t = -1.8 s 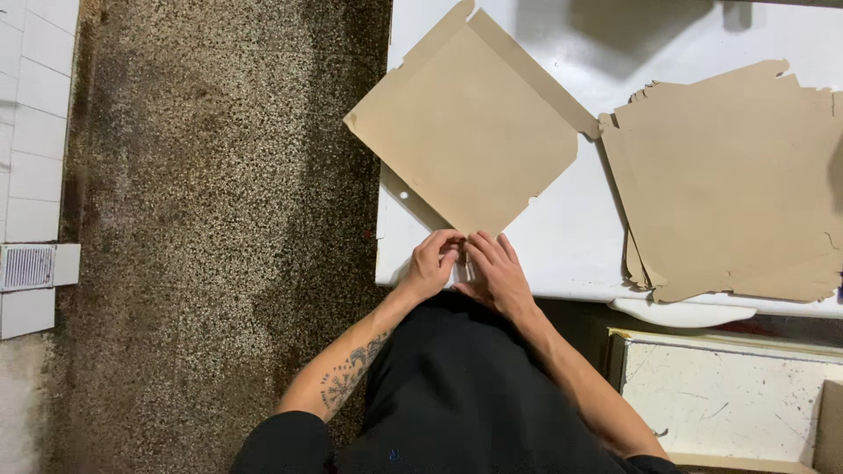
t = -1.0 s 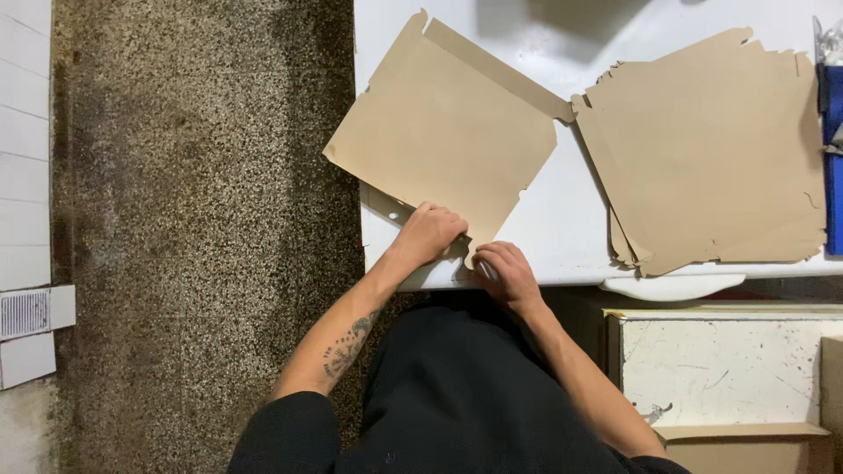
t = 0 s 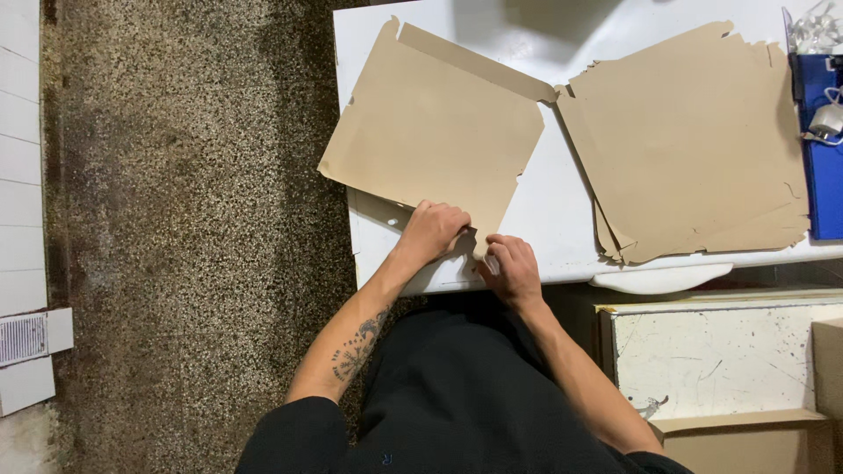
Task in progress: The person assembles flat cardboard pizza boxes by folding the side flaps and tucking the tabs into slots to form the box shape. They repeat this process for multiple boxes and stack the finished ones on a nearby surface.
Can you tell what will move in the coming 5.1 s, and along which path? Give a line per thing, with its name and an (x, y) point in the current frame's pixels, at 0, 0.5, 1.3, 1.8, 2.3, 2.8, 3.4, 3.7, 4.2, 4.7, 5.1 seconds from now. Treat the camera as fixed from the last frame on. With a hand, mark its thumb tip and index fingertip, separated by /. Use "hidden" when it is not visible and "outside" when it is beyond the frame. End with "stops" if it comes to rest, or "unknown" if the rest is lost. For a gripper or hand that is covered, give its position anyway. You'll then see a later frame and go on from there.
brown cardboard pizza box: (436, 136) (436, 138) (445, 150) (441, 147) (438, 141) stops
left hand: (465, 233)/(463, 227) (464, 245)/(463, 245) (384, 234)/(391, 230) (405, 253)/(401, 224) (406, 226)/(401, 226) (397, 222)/(396, 205) (418, 229)/(428, 222) (453, 234)/(452, 213) (473, 216)/(479, 196) stops
right hand: (477, 258)/(489, 254) (487, 240)/(491, 234) (513, 232)/(495, 205) (518, 228)/(504, 217) (476, 213)/(484, 211) (501, 205)/(504, 194) (510, 219)/(493, 213) (518, 220)/(523, 203) (521, 209)/(519, 203) (525, 203)/(518, 195) (520, 202)/(521, 196)

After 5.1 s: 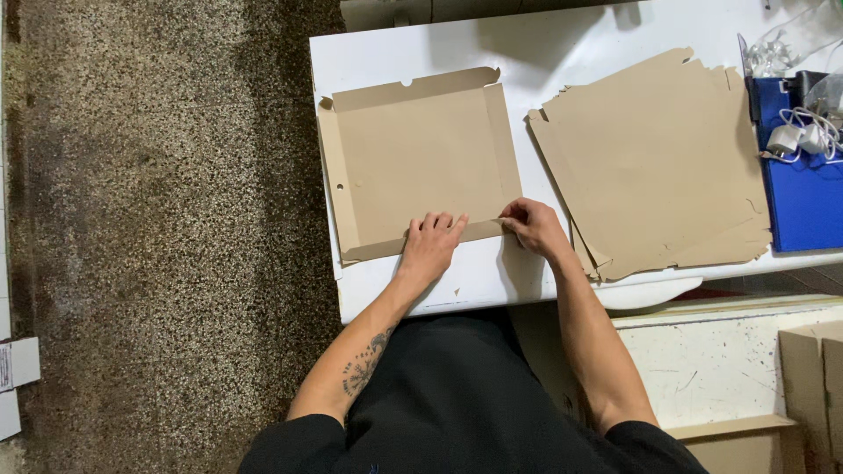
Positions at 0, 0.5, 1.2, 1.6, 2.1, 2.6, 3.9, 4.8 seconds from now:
brown cardboard pizza box: (421, 165) (420, 165) (434, 175) (431, 173) (429, 174) (425, 170) (414, 194) (411, 191)
left hand: (455, 243)/(463, 220) (455, 242)/(465, 219) (460, 264)/(457, 261) (465, 263)/(461, 236) (463, 287)/(468, 234) (454, 252)/(448, 247) (436, 287)/(442, 282) (450, 279)/(453, 276)
right hand: (501, 227)/(502, 220) (504, 219)/(510, 218) (527, 234)/(539, 220) (493, 234)/(505, 220) (480, 224)/(487, 193) (521, 247)/(501, 231) (506, 193)/(520, 178) (482, 133)/(480, 125)

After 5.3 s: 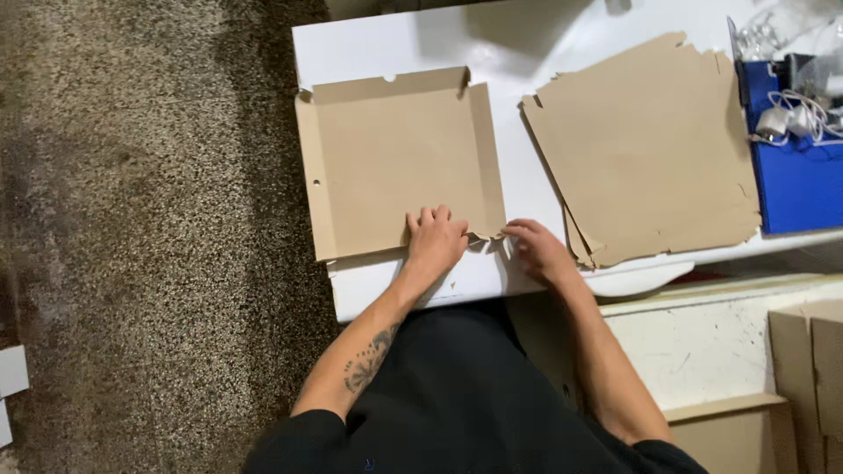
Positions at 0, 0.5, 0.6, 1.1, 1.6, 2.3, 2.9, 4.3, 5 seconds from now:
left hand: (465, 238)/(461, 235) (481, 234)/(476, 234) (479, 235)/(475, 235) (471, 238)/(472, 237) (470, 235)/(469, 236) (470, 236)/(471, 237) (471, 236)/(468, 239) (471, 245)/(474, 242) (389, 259)/(397, 240)
right hand: (520, 255)/(502, 230) (500, 240)/(498, 234) (495, 237)/(493, 234) (496, 242)/(491, 229) (492, 234)/(491, 229) (490, 235)/(489, 227) (488, 238)/(482, 235) (493, 240)/(493, 237) (484, 256)/(480, 241)

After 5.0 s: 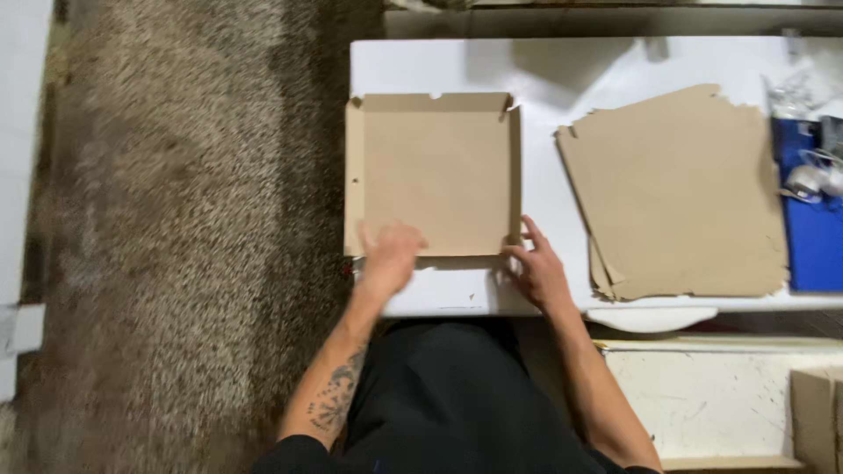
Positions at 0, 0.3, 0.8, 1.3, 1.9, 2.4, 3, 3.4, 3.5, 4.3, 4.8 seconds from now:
brown cardboard pizza box: (433, 176) (438, 171) (445, 166) (455, 163) (458, 158) (437, 160) (427, 164) stops
left hand: (414, 259)/(424, 242) (351, 261)/(369, 243) (394, 270)/(396, 266) (396, 261)/(400, 257) (445, 245)/(438, 248) (463, 259)/(462, 256) (470, 258)/(470, 245) (472, 257)/(470, 251) (473, 256)/(470, 253) (469, 258)/(471, 247) (458, 263)/(465, 250)
right hand: (505, 269)/(504, 253) (521, 238)/(517, 223) (415, 272)/(405, 264) (422, 264)/(422, 260) (455, 270)/(455, 265) (483, 268)/(488, 265) (489, 263)/(488, 264) (493, 258)/(498, 262) (492, 259)/(498, 261) (489, 260)/(490, 259) (496, 263)/(494, 256)

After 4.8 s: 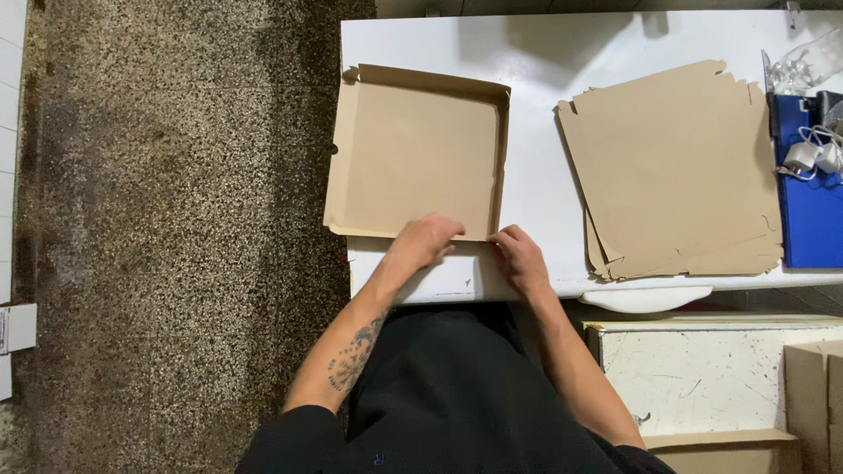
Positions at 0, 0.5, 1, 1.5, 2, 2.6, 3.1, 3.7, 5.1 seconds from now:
brown cardboard pizza box: (419, 154) (441, 159) (429, 156) (431, 158) (419, 161) stops
left hand: (454, 248)/(461, 235) (367, 241)/(391, 220) (429, 245)/(428, 251) (458, 250)/(454, 249) (468, 244)/(469, 242) (466, 240)/(464, 242) (465, 240)/(461, 242) (467, 240)/(463, 244) (469, 242)/(468, 237)
right hand: (493, 247)/(490, 241) (497, 236)/(501, 202) (464, 271)/(460, 250) (499, 272)/(493, 256) (490, 255)/(487, 252) (488, 249)/(485, 245) stops

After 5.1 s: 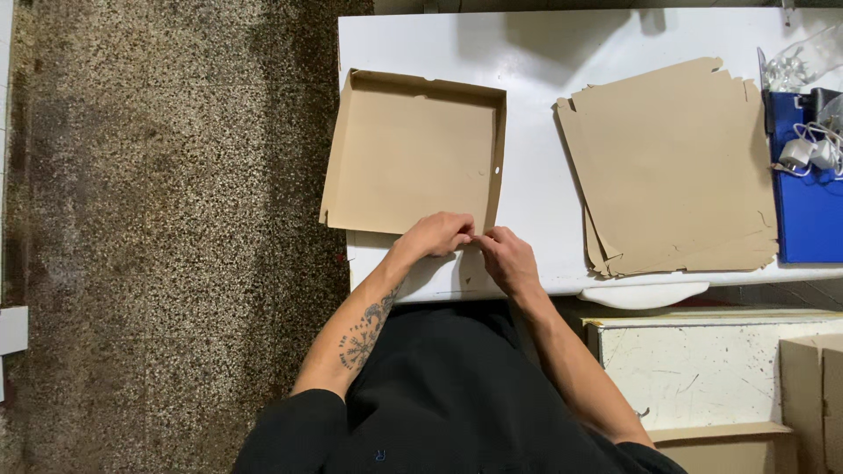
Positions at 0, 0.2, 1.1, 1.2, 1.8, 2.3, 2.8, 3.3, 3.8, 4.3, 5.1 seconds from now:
brown cardboard pizza box: (415, 157) (413, 158) (410, 159) (410, 159) (409, 160) (427, 164) (439, 163) (431, 164) stops
left hand: (469, 239)/(468, 234) (462, 244)/(467, 233) (466, 242)/(470, 234) (466, 244)/(470, 235) (452, 250)/(463, 244) (354, 261)/(377, 229) (373, 244)/(379, 241) (445, 262)/(454, 259) (463, 249)/(460, 248) (463, 247)/(463, 250) (466, 256)/(470, 251)
right hand: (482, 244)/(477, 243) (481, 243)/(479, 243) (487, 239)/(483, 228) (492, 237)/(487, 227) (480, 256)/(475, 236) (510, 238)/(507, 226) (479, 263)/(472, 243) (490, 265)/(487, 265) (486, 262)/(486, 259) (483, 257)/(485, 258) (482, 255)/(483, 248)

